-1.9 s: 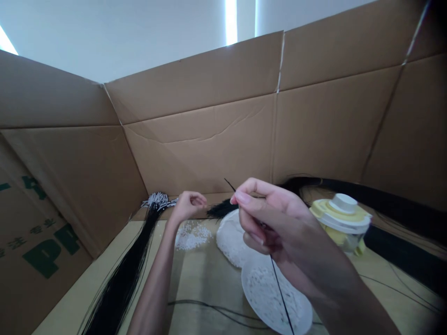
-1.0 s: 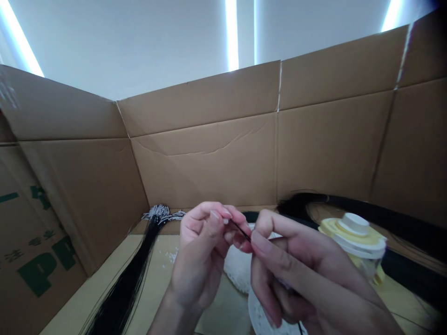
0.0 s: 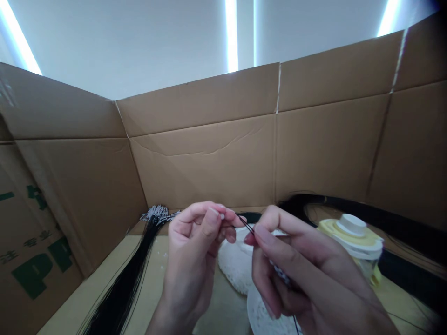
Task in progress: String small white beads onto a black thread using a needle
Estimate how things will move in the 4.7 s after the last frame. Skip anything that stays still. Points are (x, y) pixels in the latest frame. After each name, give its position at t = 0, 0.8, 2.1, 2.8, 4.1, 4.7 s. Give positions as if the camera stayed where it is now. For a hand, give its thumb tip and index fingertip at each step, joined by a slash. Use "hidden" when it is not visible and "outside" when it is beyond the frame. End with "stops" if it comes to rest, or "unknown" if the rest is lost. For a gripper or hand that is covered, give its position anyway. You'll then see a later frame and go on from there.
black thread strung with white beads: (278, 272) (278, 284) (285, 290) (287, 293) (291, 296) (292, 299)
small white bead: (222, 216) (227, 218) (231, 224) (232, 226) (237, 231) (239, 232)
left hand: (223, 202)/(226, 209) (225, 205)/(230, 211) (229, 209)/(232, 215) (228, 210)/(232, 218) (232, 217)/(240, 225) (231, 218)/(244, 228)
right hand: (249, 216)/(256, 256) (243, 228)/(255, 272) (250, 236)/(263, 280) (254, 240)/(265, 283) (245, 231)/(258, 279) (255, 250)/(264, 282)

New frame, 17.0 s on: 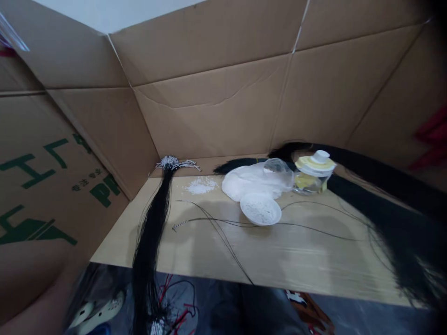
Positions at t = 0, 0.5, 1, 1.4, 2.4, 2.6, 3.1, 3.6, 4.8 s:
black thread strung with white beads: (213, 221) (213, 221) (199, 206) (198, 205) (246, 150) (247, 155) (254, 164) (255, 166) (259, 169)

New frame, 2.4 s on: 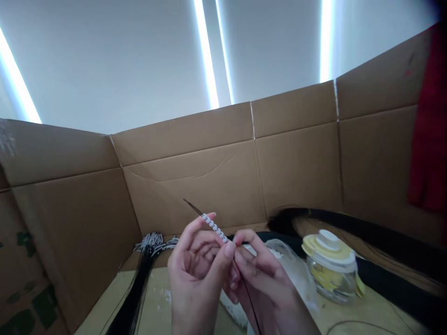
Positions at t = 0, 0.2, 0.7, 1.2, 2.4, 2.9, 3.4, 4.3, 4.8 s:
black thread strung with white beads: (227, 241) (230, 247) (242, 263) (243, 265) (249, 271) (241, 262) (255, 270) (262, 291) (266, 298)
left hand: (234, 238)/(209, 215) (236, 243)/(205, 213) (247, 260)/(220, 216) (250, 260)/(225, 220) (257, 266)/(251, 240) (250, 258)/(239, 227) (260, 270)/(212, 214) (245, 266)/(223, 227) (173, 291)/(170, 291)
right hand: (232, 247)/(234, 248) (237, 238)/(236, 232) (240, 249)/(237, 228) (239, 244)/(237, 228) (240, 232)/(239, 229) unknown

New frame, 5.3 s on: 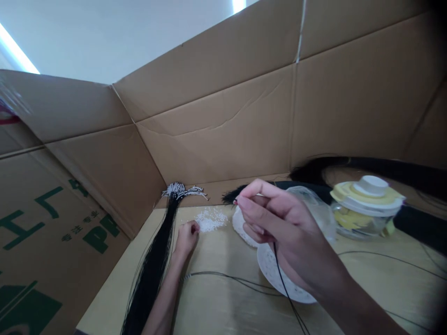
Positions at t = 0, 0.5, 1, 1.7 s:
black thread strung with white beads: (275, 251) (287, 274) (270, 216) (265, 214)
left hand: (204, 226)/(201, 226) (214, 193)/(207, 186) (235, 189)/(228, 183) (233, 190)/(228, 182)
right hand: (237, 194)/(244, 210) (243, 196)/(246, 213) (246, 206)/(246, 210) (244, 194)/(248, 214)

